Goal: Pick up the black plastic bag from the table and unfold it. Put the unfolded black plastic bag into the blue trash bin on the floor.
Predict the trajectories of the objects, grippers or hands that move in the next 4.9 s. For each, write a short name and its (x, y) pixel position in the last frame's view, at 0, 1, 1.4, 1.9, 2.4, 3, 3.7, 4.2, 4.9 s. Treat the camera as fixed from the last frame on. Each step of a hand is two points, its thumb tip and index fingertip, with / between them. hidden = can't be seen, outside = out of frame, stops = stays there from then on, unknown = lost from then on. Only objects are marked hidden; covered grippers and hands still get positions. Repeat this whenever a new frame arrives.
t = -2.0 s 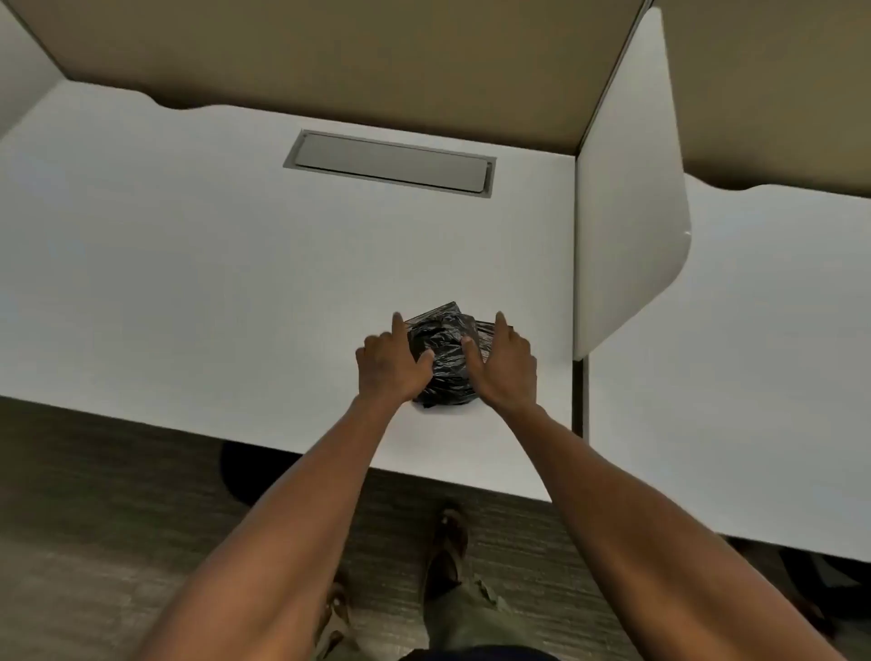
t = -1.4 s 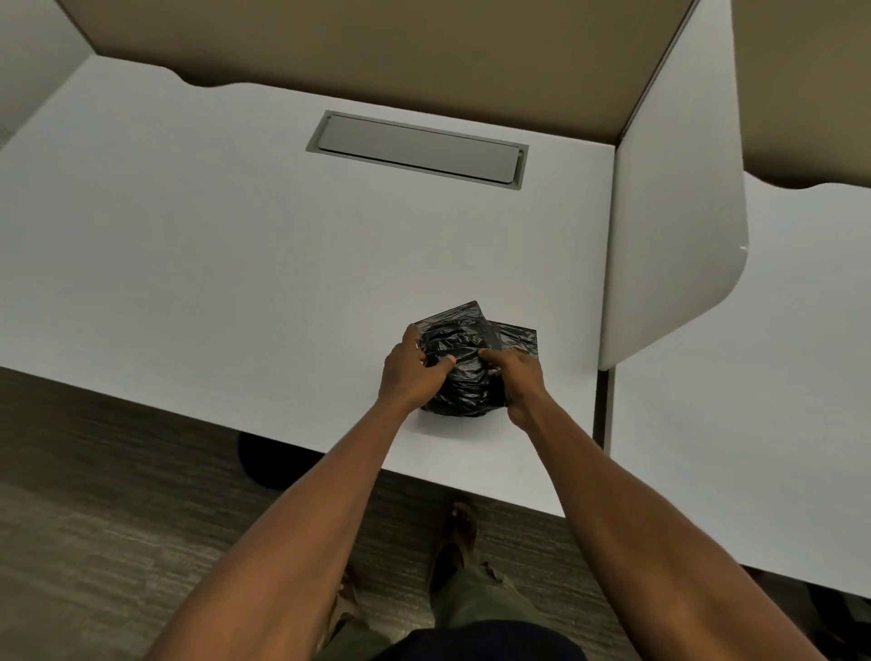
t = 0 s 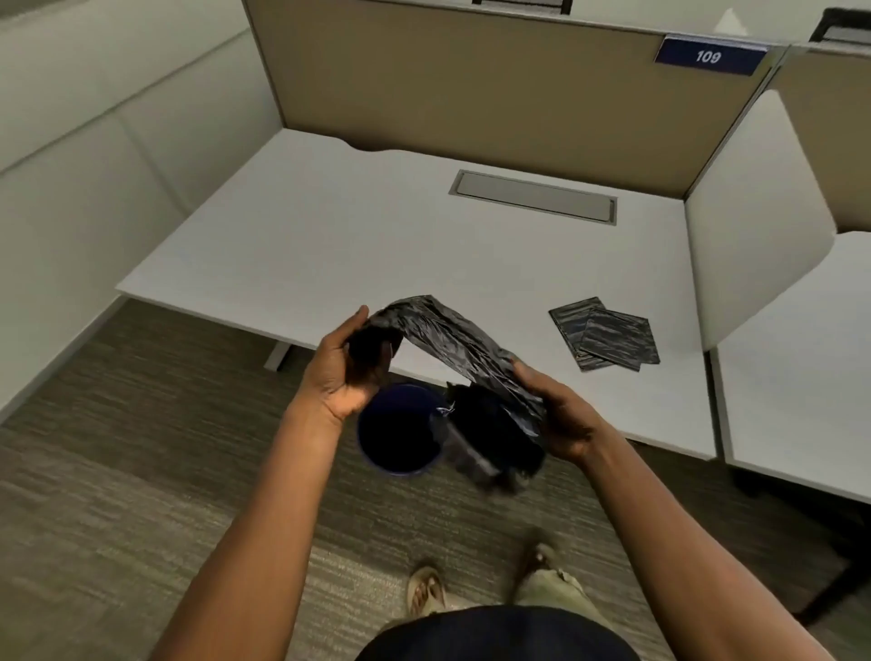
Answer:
crumpled black plastic bag: (463, 368) (485, 536) (438, 576) (341, 615) (272, 655) (276, 593) (289, 635) (312, 652) (278, 622)
left hand: (375, 312)/(393, 320) (346, 429)/(348, 446) (429, 620)/(430, 573) (322, 577)/(321, 581) (263, 599)/(280, 579) (268, 573)/(285, 579) (192, 579)/(241, 579) (244, 645)/(247, 650) (263, 565)/(284, 564)
right hand: (506, 369)/(478, 374) (512, 505)/(482, 523) (472, 517)/(454, 532) (408, 538)/(433, 537) (363, 546)/(356, 523) (279, 567)/(282, 594) (378, 624)/(351, 606) outside/(350, 618) (314, 599)/(337, 502)

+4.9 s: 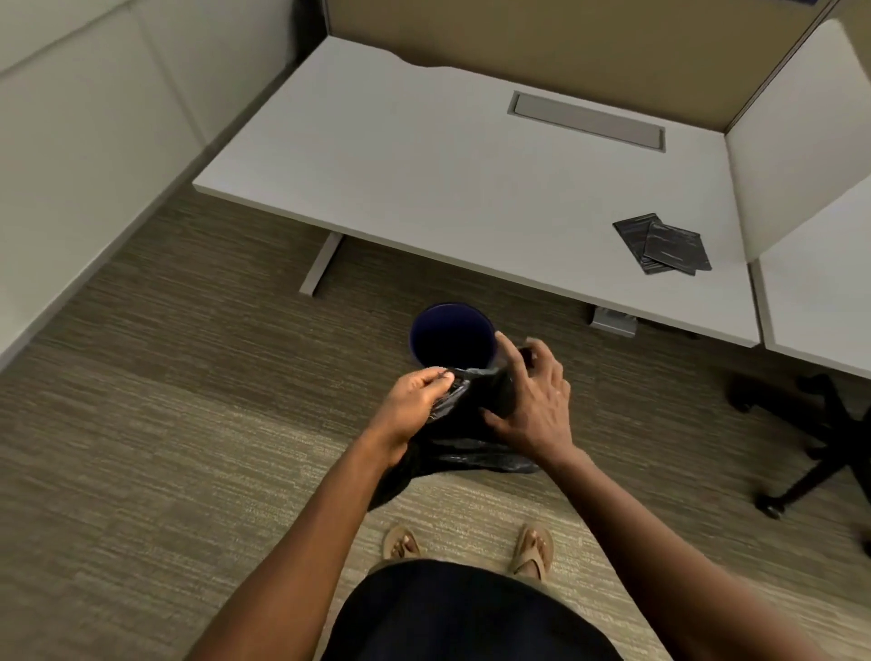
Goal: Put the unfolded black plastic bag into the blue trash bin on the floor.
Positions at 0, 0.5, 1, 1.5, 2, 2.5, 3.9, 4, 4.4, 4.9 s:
crumpled black plastic bag: (463, 425) (448, 398) (437, 399) (430, 400) (452, 346) (460, 316) (452, 330) stops
left hand: (452, 378)/(468, 379) (345, 407)/(321, 358) (380, 359)/(391, 360) (380, 358)/(372, 346) (396, 313)/(392, 309) (413, 307)/(411, 299) unknown
right hand: (480, 416)/(501, 337) (478, 348)/(461, 342) (465, 319)/(452, 315) (483, 331)/(467, 328) (511, 302)/(498, 298) (497, 316)/(488, 312) (475, 298)/(478, 306) (472, 301)/(474, 308) (484, 308)/(477, 306) (478, 307)/(471, 307)

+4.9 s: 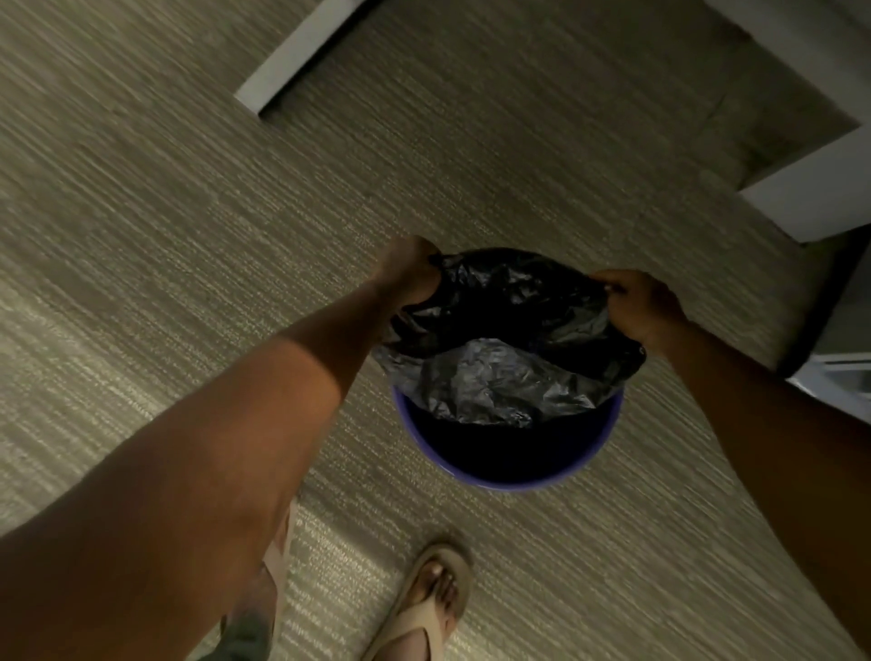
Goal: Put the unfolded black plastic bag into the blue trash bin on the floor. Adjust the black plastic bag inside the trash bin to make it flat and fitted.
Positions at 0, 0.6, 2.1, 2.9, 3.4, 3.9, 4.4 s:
crumpled black plastic bag: (509, 341) (502, 347) (504, 366) (510, 361) (505, 360) (509, 359) (512, 364)
left hand: (422, 269)/(432, 268) (396, 289)/(400, 312) (364, 408)/(379, 393) (447, 421)/(468, 331) (513, 468)/(487, 431) (469, 406)/(472, 371) (454, 378)/(457, 347)
right hand: (606, 293)/(585, 282) (625, 331)/(614, 340) (619, 468)/(627, 446) (524, 420)/(530, 361) (521, 354)/(503, 319) (515, 423)/(516, 407) (599, 412)/(618, 398)

